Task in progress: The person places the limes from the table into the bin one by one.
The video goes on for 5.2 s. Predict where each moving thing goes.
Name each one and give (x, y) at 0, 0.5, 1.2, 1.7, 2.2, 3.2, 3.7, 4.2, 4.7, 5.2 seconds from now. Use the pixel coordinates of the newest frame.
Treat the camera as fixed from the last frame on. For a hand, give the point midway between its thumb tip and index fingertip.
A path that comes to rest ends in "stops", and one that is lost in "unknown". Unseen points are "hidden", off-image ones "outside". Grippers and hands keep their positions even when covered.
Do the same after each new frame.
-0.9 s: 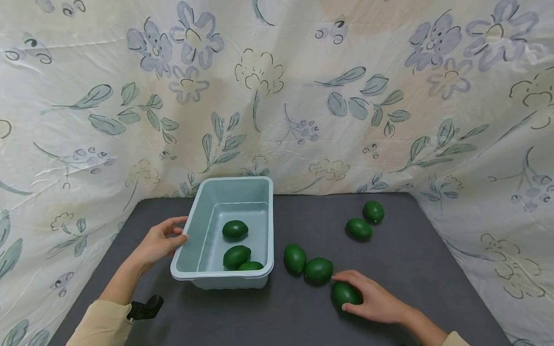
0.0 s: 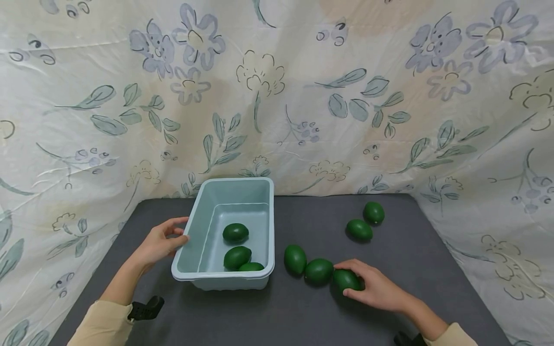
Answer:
green lime: (347, 282) (349, 263) (338, 241) (324, 235) (315, 222) (290, 200) (273, 198) (258, 198) (249, 202) (243, 225)
right hand: (341, 281) (344, 262) (333, 241) (318, 232) (309, 217) (283, 196) (266, 193) (252, 193) (244, 196) (248, 193)

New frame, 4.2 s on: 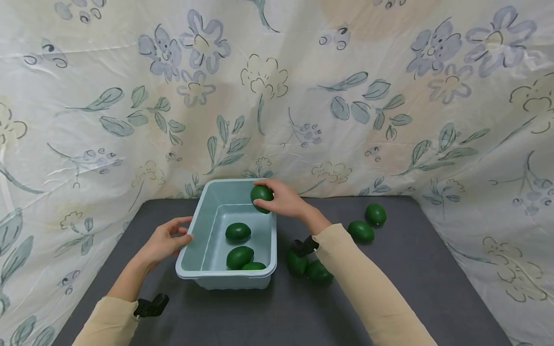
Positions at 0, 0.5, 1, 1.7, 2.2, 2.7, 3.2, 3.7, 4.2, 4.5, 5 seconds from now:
green lime: (262, 198) (253, 201) (246, 224) stops
right hand: (255, 193) (247, 197) (251, 193) (263, 195) (286, 200) (307, 216) (320, 236) (321, 258) (320, 269) stops

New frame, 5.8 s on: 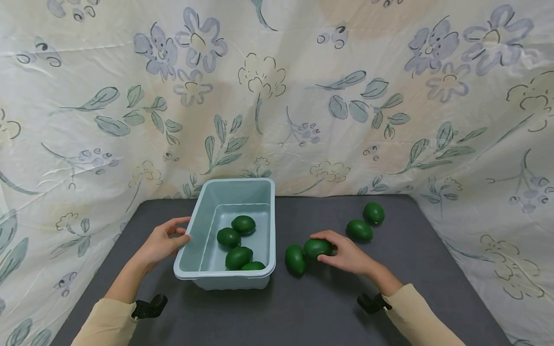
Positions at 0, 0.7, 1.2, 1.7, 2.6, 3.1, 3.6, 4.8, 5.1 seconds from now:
green lime: (318, 249) (310, 230) (307, 215) (298, 202) (277, 193) (261, 196) (250, 198) (243, 216) (243, 216)
right hand: (316, 250) (308, 230) (306, 214) (295, 201) (275, 190) (258, 193) (246, 195) (259, 197) (271, 201)

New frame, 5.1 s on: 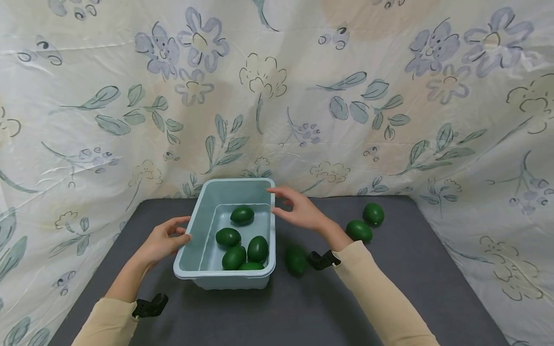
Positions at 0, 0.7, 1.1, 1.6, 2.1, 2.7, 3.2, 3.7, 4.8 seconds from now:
green lime: (296, 259) (296, 259) (296, 259) (296, 259) (296, 259) (297, 255) (299, 240) (298, 226) (290, 202)
right hand: (271, 201) (287, 221) (289, 236) (290, 249) (291, 256) (292, 252) (294, 238) (294, 224) (285, 198)

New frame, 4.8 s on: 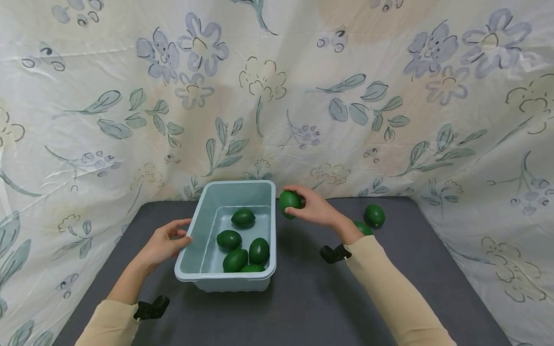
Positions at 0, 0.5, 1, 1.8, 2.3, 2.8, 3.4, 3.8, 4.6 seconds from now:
green lime: (290, 204) (280, 199) (268, 199) (251, 201) (249, 205) (257, 228) stops
right hand: (286, 200) (276, 194) (263, 194) (245, 199) (242, 199) (250, 198) (277, 197) (296, 199) (336, 207)

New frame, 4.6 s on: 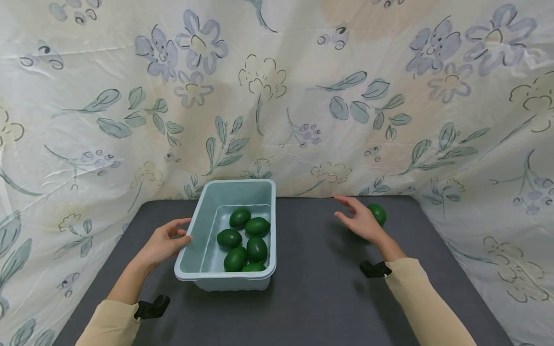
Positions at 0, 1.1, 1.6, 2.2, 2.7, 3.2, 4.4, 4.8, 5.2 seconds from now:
green lime: hidden (360, 230) (360, 230) (358, 223) (351, 215) (343, 206) (306, 194) (294, 192) (284, 191)
right hand: (337, 206) (357, 226) (358, 227) (355, 219) (348, 212) (339, 203) (302, 191) (291, 190) (280, 189)

